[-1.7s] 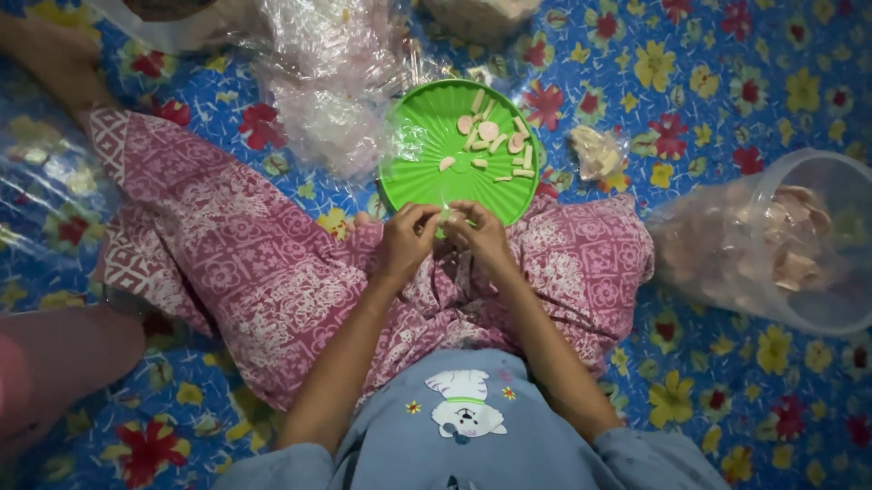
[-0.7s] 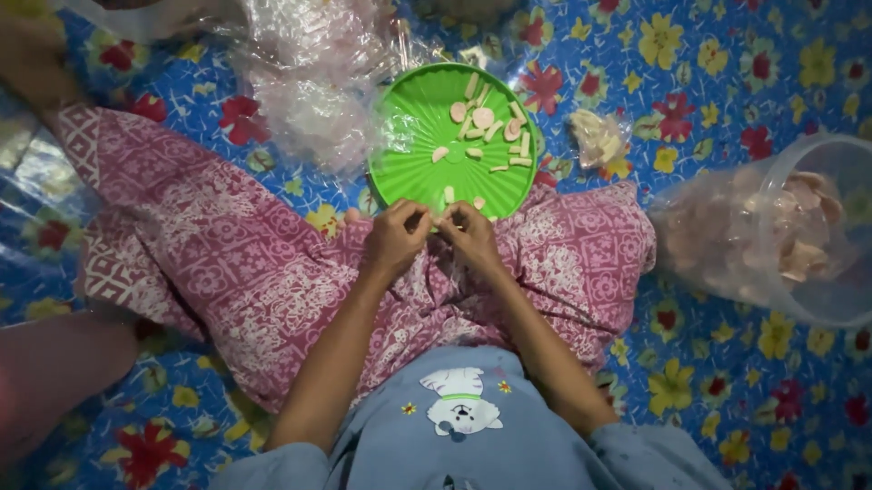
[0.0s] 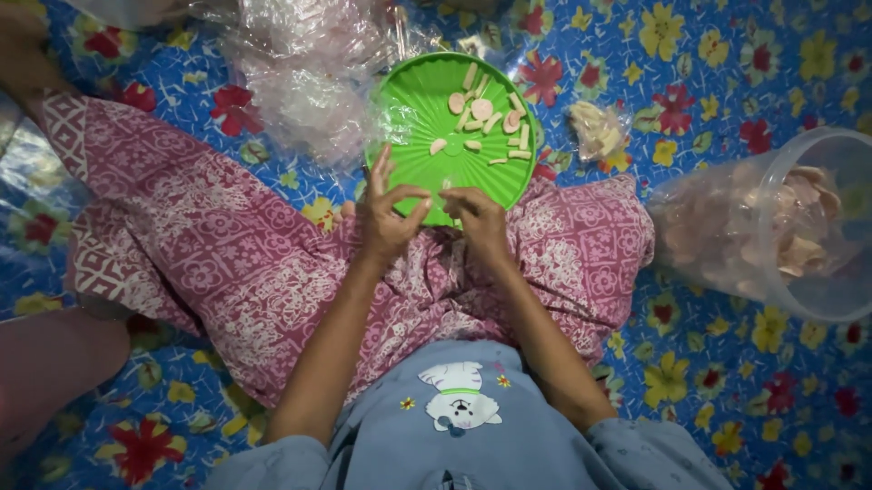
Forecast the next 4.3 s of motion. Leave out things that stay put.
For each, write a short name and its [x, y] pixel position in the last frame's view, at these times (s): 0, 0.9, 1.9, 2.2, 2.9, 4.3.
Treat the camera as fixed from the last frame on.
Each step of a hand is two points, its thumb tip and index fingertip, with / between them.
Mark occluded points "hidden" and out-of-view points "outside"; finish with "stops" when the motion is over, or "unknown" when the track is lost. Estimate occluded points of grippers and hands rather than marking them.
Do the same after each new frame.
short pale sausage piece: hidden hidden hidden [449, 201] [433, 204] [412, 207]
left hand: [428, 201]/[427, 199] [434, 227]/[432, 201] [423, 206]/[417, 188] [424, 208]/[417, 192] [425, 216]/[422, 197] [428, 214]/[425, 195]
right hand: [452, 204]/[444, 195] [451, 223]/[442, 209] [449, 210]/[450, 196] [445, 209]/[445, 194] [443, 206]/[446, 197] [444, 202]/[447, 198]

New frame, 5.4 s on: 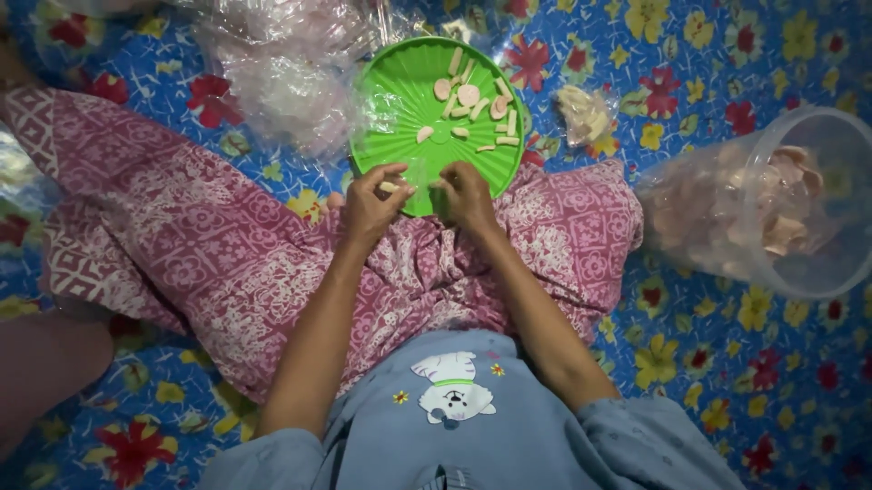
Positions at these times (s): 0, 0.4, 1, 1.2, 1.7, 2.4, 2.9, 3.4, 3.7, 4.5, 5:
pale sausage stick: [507, 140] [507, 140] [507, 140] [507, 140] [507, 140] [507, 140] [507, 140] hidden hidden [467, 167] [449, 178]
short pale sausage piece: [433, 182] [432, 185] [431, 182] [432, 181] [423, 183] [414, 185] hidden hidden hidden hidden hidden
right hand: [438, 184]/[442, 175] [435, 190]/[441, 179] [441, 186]/[445, 176] [441, 185]/[444, 177] [431, 186]/[434, 177] [429, 186]/[435, 181] [423, 189]/[430, 180] [499, 154]/[493, 135] [495, 147]/[494, 135] [456, 171]/[465, 160] [454, 176]/[458, 168]

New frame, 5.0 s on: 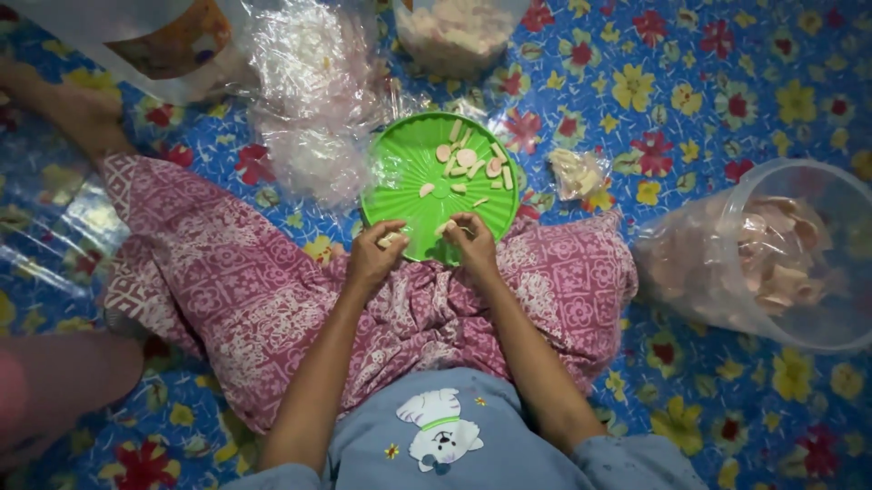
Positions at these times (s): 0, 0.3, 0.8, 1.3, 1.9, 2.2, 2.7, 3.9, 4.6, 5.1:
small clear plastic bag: [395, 237] [392, 233] [396, 236] [399, 235] [402, 236] [408, 239] [408, 240] [412, 244] [410, 240] [403, 237]
pale sausage stick: [444, 227] [444, 225] [439, 222] [431, 224] [426, 224] [416, 232] [414, 234] hidden hidden hidden
right hand: [449, 226]/[454, 218] [450, 224]/[455, 217] [444, 223]/[450, 216] [440, 223]/[446, 218] [438, 222]/[444, 223] [429, 230]/[435, 229] [425, 240]/[428, 233] [423, 244]/[425, 236] [422, 239]/[424, 234] [480, 186]/[483, 179]

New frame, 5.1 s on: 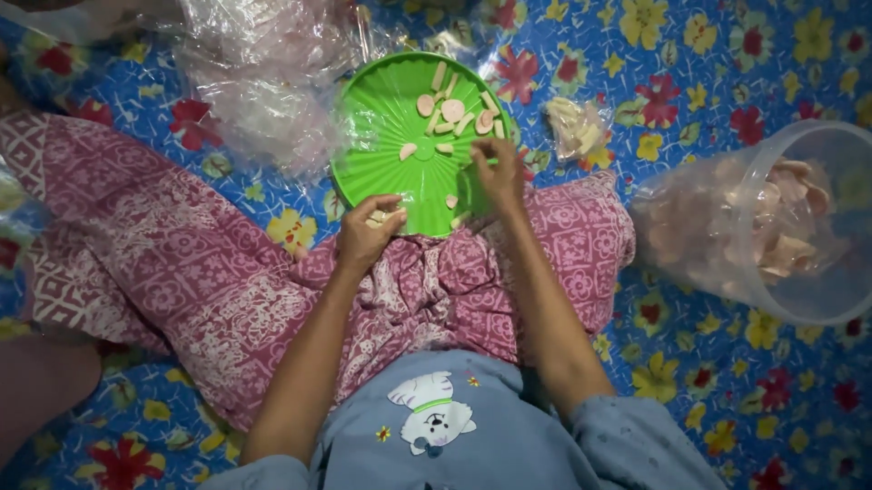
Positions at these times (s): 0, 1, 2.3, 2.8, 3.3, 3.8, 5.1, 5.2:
round pink sausage slice: [484, 121] [455, 166] [415, 209] [413, 201] [409, 203] hidden hidden hidden
left hand: [405, 219]/[397, 199] [403, 220]/[393, 197] [410, 222]/[399, 194] [409, 213]/[397, 185] [411, 218]/[398, 181] [413, 217]/[403, 187] [413, 217]/[407, 198] [412, 217]/[407, 198]
right hand: [472, 151]/[476, 144] [454, 166]/[465, 163] [416, 212]/[424, 201] [413, 213]/[420, 193] [411, 212]/[416, 194] [419, 201]/[421, 196] [420, 209]/[426, 199] [423, 209]/[426, 199]

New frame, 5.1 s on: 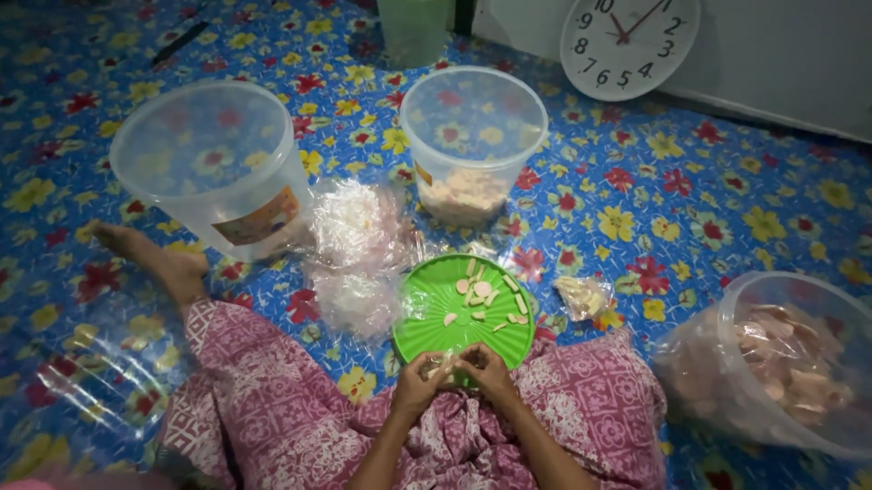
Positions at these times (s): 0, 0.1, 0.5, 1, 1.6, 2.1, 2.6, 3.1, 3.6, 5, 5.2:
small clear plastic bag: [441, 367] [441, 366] [438, 364] [439, 366] [440, 366] [440, 372] [439, 376] [436, 374] [437, 367] [485, 331] [523, 297]
left hand: [449, 372]/[445, 357] [449, 371]/[444, 357] [448, 364]/[440, 352] [444, 363]/[442, 356] [438, 356]/[438, 352] [444, 360]/[442, 360] [435, 358]/[436, 363] [432, 354]/[435, 362] [435, 353]/[436, 356] [422, 345]/[424, 339] [421, 347]/[423, 341]
right hand: [457, 367]/[462, 359] [459, 367]/[462, 359] [453, 361]/[459, 351] [451, 361]/[453, 350] [448, 363]/[453, 348] [446, 363]/[446, 360] [447, 369]/[448, 367] [449, 369]/[451, 371] [447, 360]/[448, 364] [505, 319]/[502, 323] [552, 293]/[545, 303]

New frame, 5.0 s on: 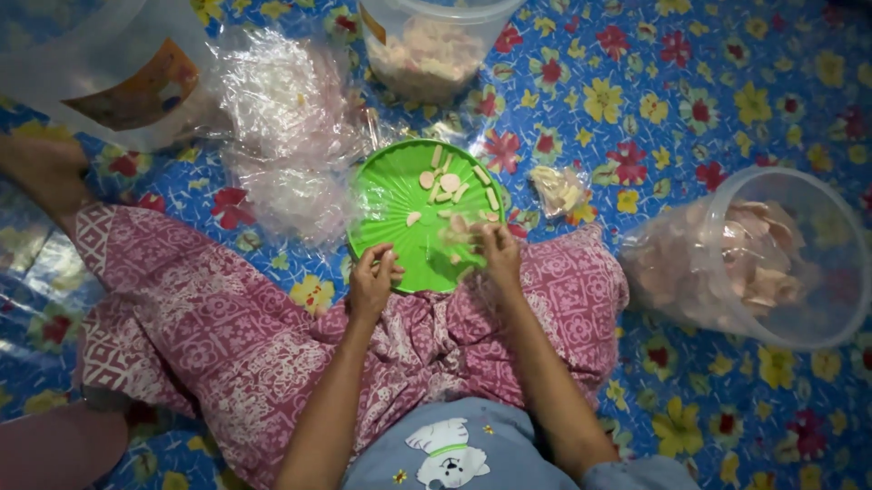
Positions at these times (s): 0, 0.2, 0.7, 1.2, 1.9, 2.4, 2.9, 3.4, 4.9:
small clear plastic bag: [462, 240] [508, 202] [539, 192] stops
small clear plastic bag: hidden hidden hidden hidden hidden hidden hidden [314, 190] [424, 270]
left hand: [388, 254]/[389, 246] [388, 256]/[389, 249] [384, 260]/[386, 252] [334, 254]/[335, 246] [323, 248]/[311, 241] [332, 224]/[311, 203] [338, 215]/[330, 201] [338, 212]/[327, 203] [415, 260]/[418, 250]
right hand: [483, 225]/[480, 229] [541, 197]/[531, 208] [537, 221]/[560, 206] [524, 228]/[534, 216] [517, 229]/[524, 218] [515, 230]/[518, 219] [511, 230]/[513, 220] [508, 232]/[511, 221] [439, 274]/[436, 267]

